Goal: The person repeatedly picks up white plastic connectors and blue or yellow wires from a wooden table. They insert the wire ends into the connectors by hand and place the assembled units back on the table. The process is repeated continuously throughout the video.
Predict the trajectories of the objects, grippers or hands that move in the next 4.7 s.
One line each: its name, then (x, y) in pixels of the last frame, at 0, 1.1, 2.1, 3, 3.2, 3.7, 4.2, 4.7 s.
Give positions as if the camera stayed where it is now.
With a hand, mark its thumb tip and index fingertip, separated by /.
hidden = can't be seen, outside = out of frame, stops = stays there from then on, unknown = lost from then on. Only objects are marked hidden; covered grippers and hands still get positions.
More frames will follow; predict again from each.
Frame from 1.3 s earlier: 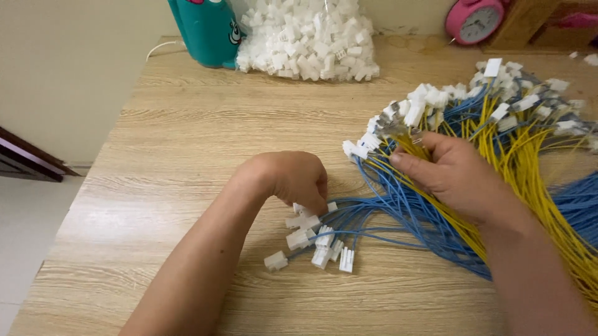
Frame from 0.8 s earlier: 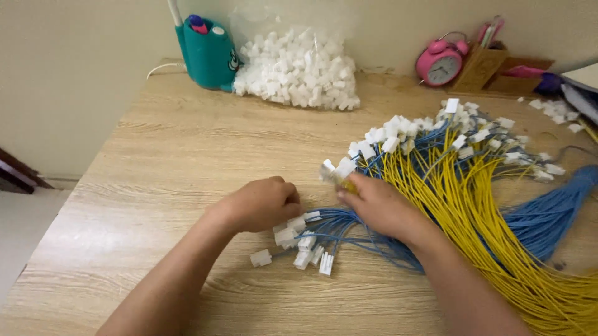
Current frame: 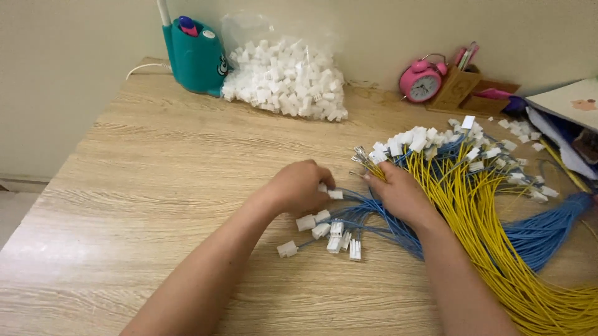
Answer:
bunch of yellow wires with metal terminals: (375, 169) (388, 165) (391, 165) (391, 171) (388, 172) (389, 167) (405, 155) (399, 159)
white connector on blue wire: (322, 188) (340, 157) (354, 155) (361, 160) (366, 164) (368, 161) (369, 161) (368, 153)
left hand: (328, 199)/(332, 190) (343, 161)/(347, 149) (351, 155)/(358, 142) (361, 161)/(367, 145) (366, 164)/(372, 149) (369, 158)/(373, 148) (367, 158)/(373, 147) (387, 152)/(385, 142)
right hand: (364, 179)/(371, 182) (374, 164)/(375, 177) (377, 168)/(378, 173) (379, 174)/(382, 177) (376, 174)/(378, 179) (377, 172)/(380, 181) (394, 156)/(397, 172) (394, 160)/(390, 183)

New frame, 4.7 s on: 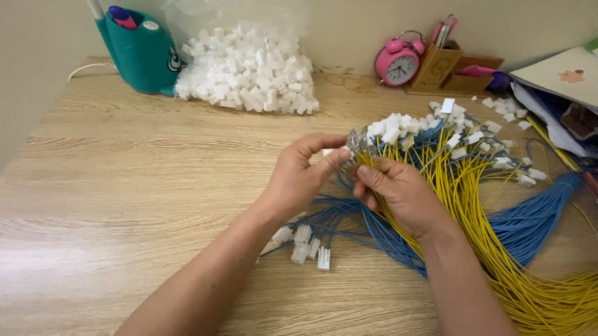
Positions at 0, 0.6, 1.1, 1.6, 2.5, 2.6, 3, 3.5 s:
bunch of yellow wires with metal terminals: (364, 159) (361, 158) (369, 154) (386, 149) (357, 164) (356, 163) (367, 157) (368, 158)
white connector on blue wire: (330, 153) (317, 163) (318, 163) (321, 176) hidden hidden hidden hidden
left hand: (350, 152)/(349, 139) (347, 154)/(347, 154) (343, 155)/(346, 153) (342, 193)/(345, 190) (291, 217)/(287, 202) (291, 214)/(285, 202) (307, 160)/(313, 156) (317, 144)/(328, 151)
right hand: (358, 160)/(356, 187) (354, 161)/(352, 185) (359, 155)/(355, 178) (372, 150)/(374, 168) (347, 169)/(345, 175) (347, 168)/(344, 176) (356, 163)/(359, 182) (355, 163)/(363, 182)

